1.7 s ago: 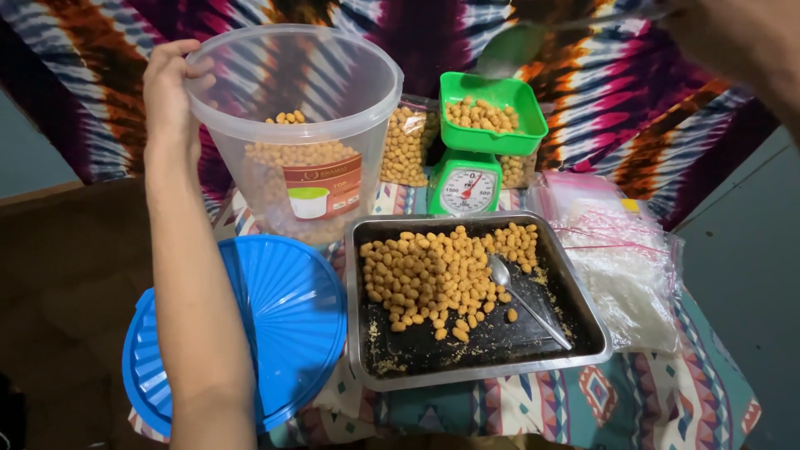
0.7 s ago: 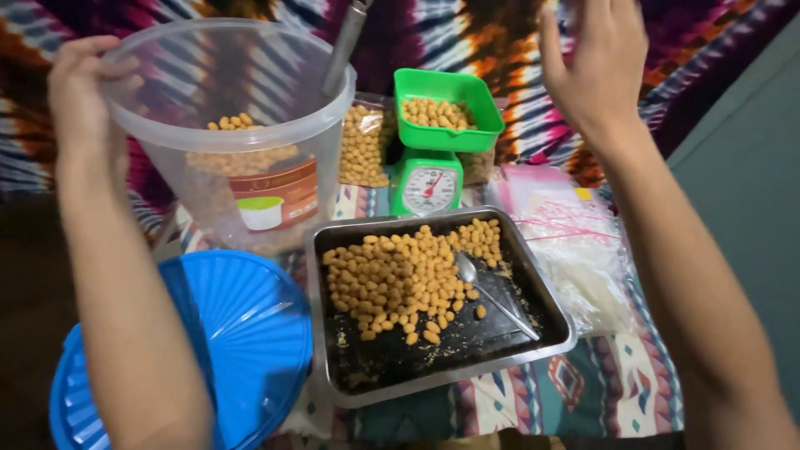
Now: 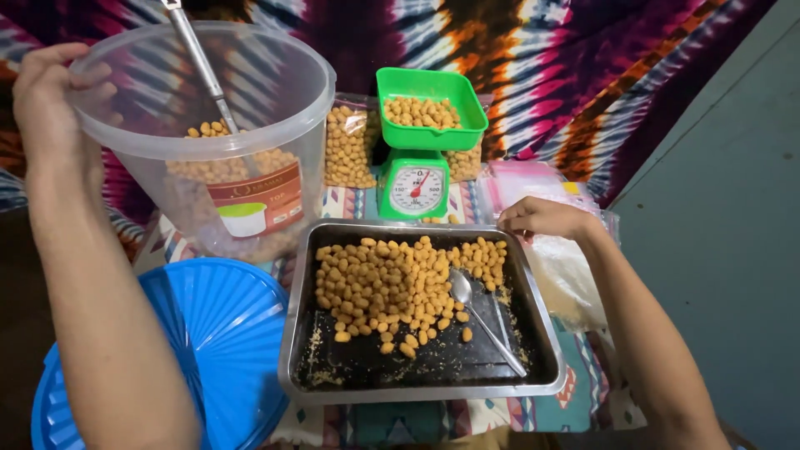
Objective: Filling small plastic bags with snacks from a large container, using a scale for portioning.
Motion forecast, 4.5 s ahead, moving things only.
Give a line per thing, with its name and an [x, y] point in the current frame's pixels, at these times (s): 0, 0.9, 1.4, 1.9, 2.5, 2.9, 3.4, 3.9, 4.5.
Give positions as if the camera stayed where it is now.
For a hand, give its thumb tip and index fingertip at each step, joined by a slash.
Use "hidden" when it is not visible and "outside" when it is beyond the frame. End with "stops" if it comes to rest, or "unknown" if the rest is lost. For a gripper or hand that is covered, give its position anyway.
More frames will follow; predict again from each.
large metal ladle: [222, 106] [222, 106] [222, 106] [222, 108] [275, 56] [264, 82] [247, 123] [261, 127] [257, 105]
large clear plastic container: [219, 148] [220, 152] [221, 153] [224, 155] [231, 160] [237, 153] [232, 156] stops
left hand: [85, 87]/[81, 52] [93, 84]/[82, 55] [93, 83]/[83, 55] [98, 78]/[88, 52] [98, 96]/[91, 62] [101, 91]/[99, 57] [99, 96]/[95, 60] [97, 97]/[92, 60] [92, 91]/[92, 57]
right hand: [508, 227]/[513, 240] [450, 225]/[451, 218] [486, 97]/[491, 92] [222, 77]/[185, 78] [222, 31]/[230, 22] unknown

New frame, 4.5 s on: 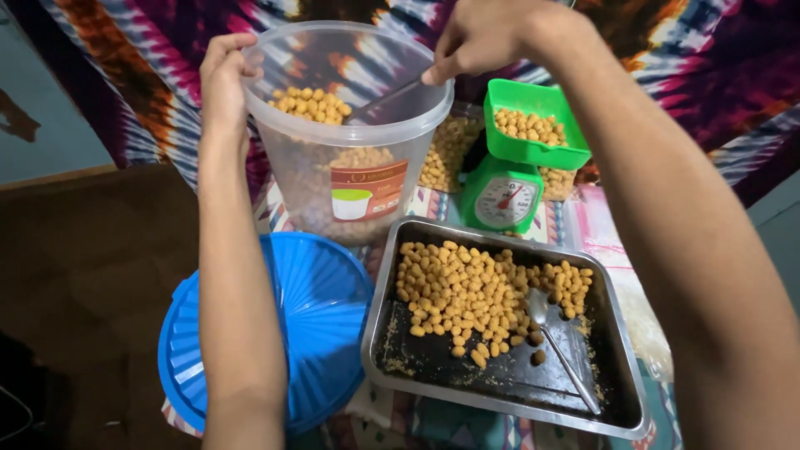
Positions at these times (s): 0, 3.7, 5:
large metal ladle: [381, 99] [381, 59] [364, 106]
right hand: [426, 81]/[445, 75] [427, 16]/[432, 26] [402, 84]/[413, 65]

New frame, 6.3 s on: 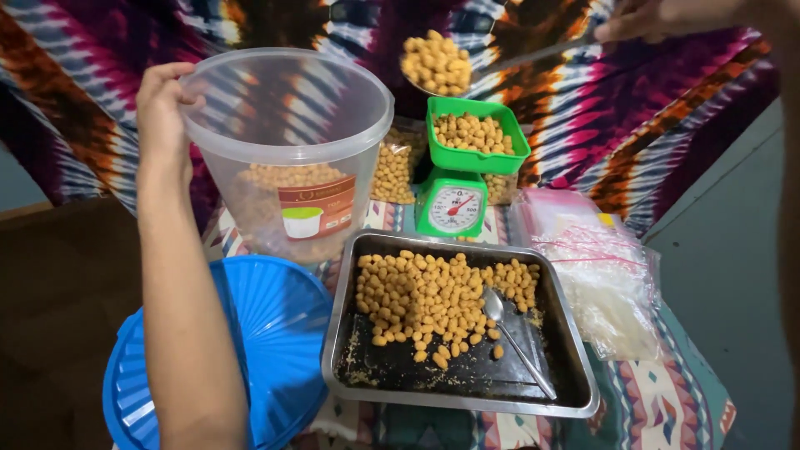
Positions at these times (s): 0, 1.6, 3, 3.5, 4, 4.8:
large metal ladle: [512, 63] [427, 37] hidden hidden [645, 206] [290, 81]
large clear plastic container: [292, 160] [292, 158] [306, 177] [306, 177] [306, 177] [297, 170]
round blue lid: [235, 350] [235, 350] [134, 142] [277, 92] [292, 105] [287, 106]
left hand: [190, 101]/[192, 70] [189, 99]/[192, 70] outside [163, 86]/[141, 104] [186, 72]/[167, 49] [184, 91]/[171, 69]
right hand: [652, 37]/[651, 42] [502, 25]/[511, 18] unknown

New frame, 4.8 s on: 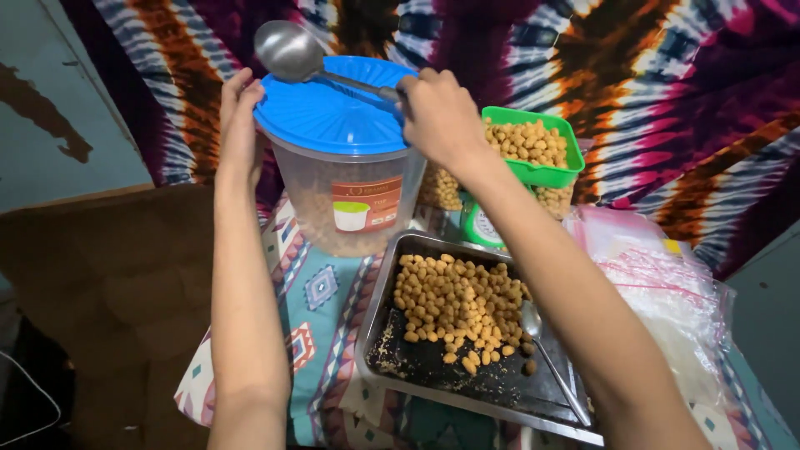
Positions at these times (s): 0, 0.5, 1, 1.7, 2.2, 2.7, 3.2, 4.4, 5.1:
large metal ladle: [350, 82] [359, 87] [371, 93] stops
green scale bowl: [530, 146] [530, 146] [530, 146] [534, 142] [554, 201] [491, 332] [491, 297] [532, 269] [571, 125]
right hand: [402, 104]/[405, 92] [401, 108]/[403, 81] [559, 141]/[582, 134] [557, 172]/[588, 183] [597, 260]/[623, 262] [551, 346]/[580, 355] [527, 259]/[554, 279] [565, 221]/[570, 247] [622, 137]/[625, 159]

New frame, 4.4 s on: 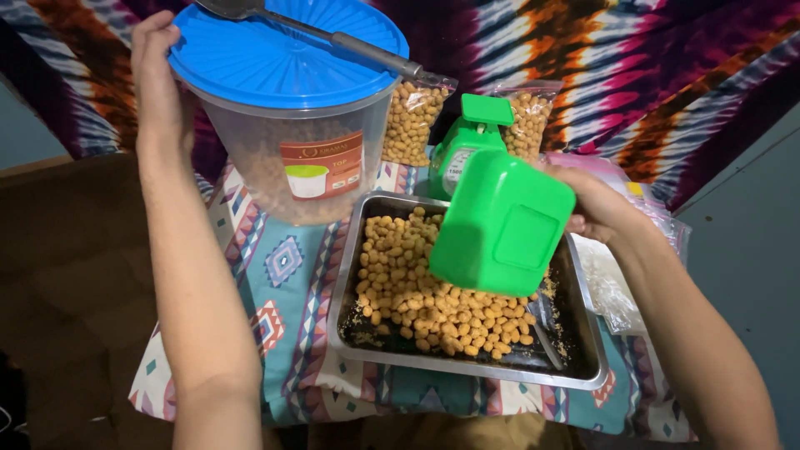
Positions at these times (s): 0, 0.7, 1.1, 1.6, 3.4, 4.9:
green scale bowl: [502, 222] [539, 63] [498, 87] [503, 88] [518, 85] [518, 85]
small clear zip bag: hidden hidden hidden hidden [617, 289] [603, 307]
right hand: [535, 171]/[540, 198] [594, 76]/[596, 100] [535, 115]/[550, 125] [547, 114]/[554, 126] [632, 274]/[661, 265] [637, 345]/[666, 327]

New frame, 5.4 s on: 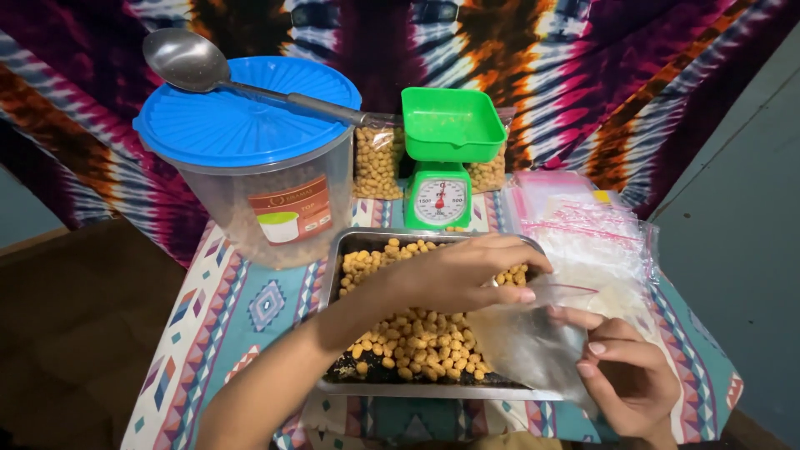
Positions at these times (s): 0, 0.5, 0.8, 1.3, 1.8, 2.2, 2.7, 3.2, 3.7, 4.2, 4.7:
small clear zip bag: [535, 340] [545, 345] [552, 369] [535, 394] [526, 374] [505, 387] [536, 315] [519, 288] [457, 298] [448, 303] [390, 251]
left hand: [530, 298]/[551, 269] [532, 305]/[536, 298] [537, 357]/[546, 350] [526, 367]/[535, 374] [523, 329]/[531, 322] [532, 329]/[538, 325] [503, 394]/[579, 280] [485, 300]/[543, 233] [494, 332]/[536, 235] [494, 322]/[534, 233] [438, 262]/[458, 161]
right hand: [583, 366]/[590, 354] [659, 360]/[630, 317] [578, 386]/[581, 352] [560, 400]/[557, 385] [559, 395]/[542, 404] [502, 390]/[518, 384] [540, 335]/[523, 316] [548, 319]/[522, 312] [501, 308]/[473, 287] [479, 336]/[486, 325] [503, 298]/[518, 297]

